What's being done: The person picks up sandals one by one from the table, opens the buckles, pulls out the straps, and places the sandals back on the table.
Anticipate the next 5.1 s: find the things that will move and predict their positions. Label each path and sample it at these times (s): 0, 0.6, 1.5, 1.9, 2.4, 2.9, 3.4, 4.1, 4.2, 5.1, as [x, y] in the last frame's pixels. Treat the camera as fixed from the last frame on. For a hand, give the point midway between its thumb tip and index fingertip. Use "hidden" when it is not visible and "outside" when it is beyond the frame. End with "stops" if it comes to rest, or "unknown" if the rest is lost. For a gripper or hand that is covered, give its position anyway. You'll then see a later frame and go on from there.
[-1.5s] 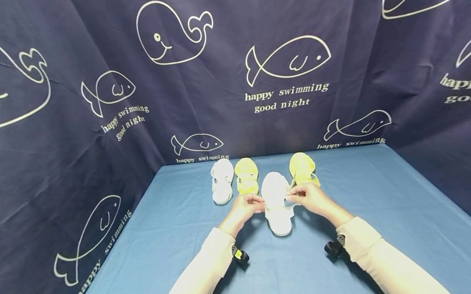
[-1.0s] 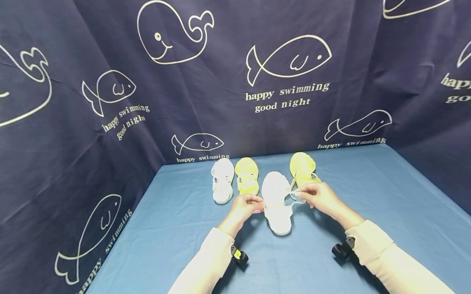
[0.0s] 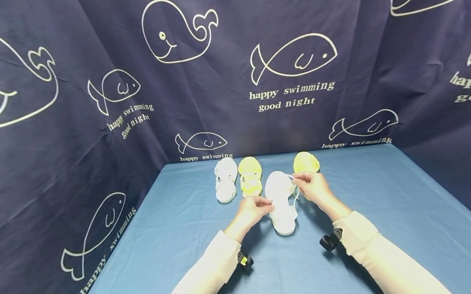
right hand: [298, 179] [290, 177] [286, 183] [288, 184] [294, 192] [296, 203] [297, 210] [297, 207] [296, 206] [295, 202]

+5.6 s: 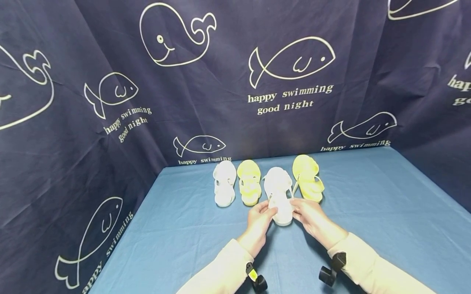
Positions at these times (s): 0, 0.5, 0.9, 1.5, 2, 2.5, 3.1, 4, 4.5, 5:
white sandal: [279, 196] [278, 193] [278, 190] [277, 185] [278, 183] stops
left hand: [279, 206] [279, 202] [277, 199] [276, 193] [276, 189] [277, 188] [272, 184] [260, 175] [247, 175] [243, 179]
right hand: [294, 202] [293, 199] [293, 195] [292, 190] [289, 188] [292, 186] [292, 183] [280, 175] [268, 176] [261, 180]

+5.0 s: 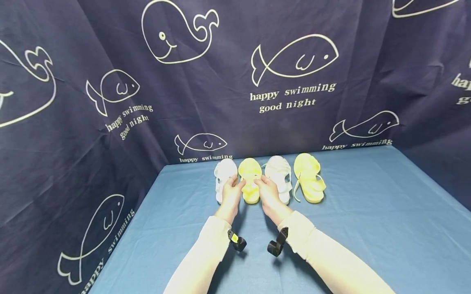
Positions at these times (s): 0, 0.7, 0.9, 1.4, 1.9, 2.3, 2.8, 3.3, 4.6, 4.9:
yellow sandal: [250, 180] [250, 181] [250, 181] [251, 183] [251, 186] [251, 190] [251, 195] [252, 201] [252, 206] [252, 208]
left hand: [245, 178] [248, 184] [248, 184] [249, 187] [249, 190] [248, 195] [250, 201] [251, 206] [249, 214] [246, 210]
right hand: [263, 178] [265, 183] [265, 184] [264, 187] [263, 191] [261, 195] [261, 201] [261, 207] [263, 215] [265, 216]

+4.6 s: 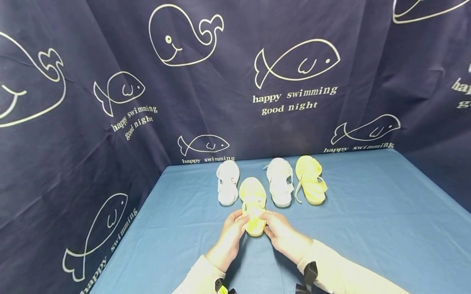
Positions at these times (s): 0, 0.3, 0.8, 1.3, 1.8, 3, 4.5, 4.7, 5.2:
left hand: [251, 214] [248, 210] [259, 200] [264, 203] [267, 206] stops

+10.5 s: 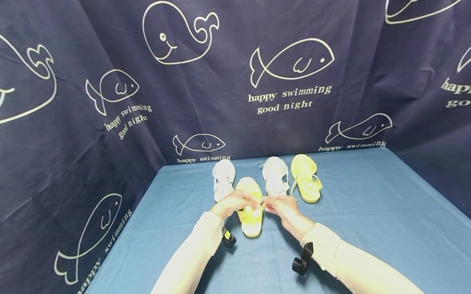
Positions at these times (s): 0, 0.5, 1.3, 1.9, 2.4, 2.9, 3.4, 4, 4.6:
left hand: [262, 206] [262, 207] [263, 206] [263, 205] [261, 204] [261, 203] [261, 202] [253, 198] [251, 197]

